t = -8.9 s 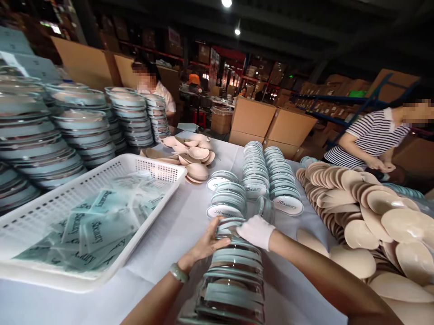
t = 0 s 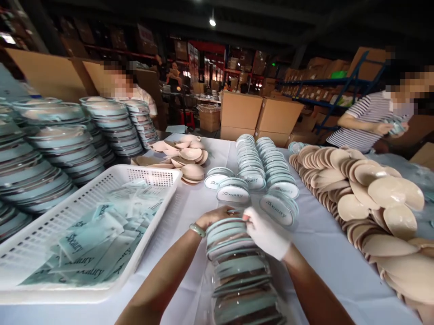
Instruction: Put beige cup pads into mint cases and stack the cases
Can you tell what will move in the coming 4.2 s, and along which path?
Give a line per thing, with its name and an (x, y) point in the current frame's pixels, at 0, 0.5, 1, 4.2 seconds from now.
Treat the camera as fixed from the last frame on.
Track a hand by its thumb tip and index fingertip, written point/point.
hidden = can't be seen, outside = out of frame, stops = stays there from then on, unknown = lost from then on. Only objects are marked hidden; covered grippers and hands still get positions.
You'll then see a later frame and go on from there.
stack of filled mint cases: (239, 275) (244, 273) (252, 290) (263, 316)
left hand: (242, 222)/(243, 219) (237, 238)/(245, 223) (237, 239)/(247, 226) (252, 302)/(258, 260)
right hand: (252, 226)/(249, 220) (256, 232)/(253, 231) unknown

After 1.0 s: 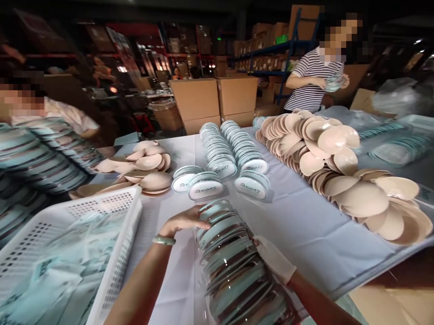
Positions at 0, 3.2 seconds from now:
stack of filled mint cases: (235, 266) (247, 284)
left hand: (212, 228)/(222, 211) (235, 278)/(238, 238)

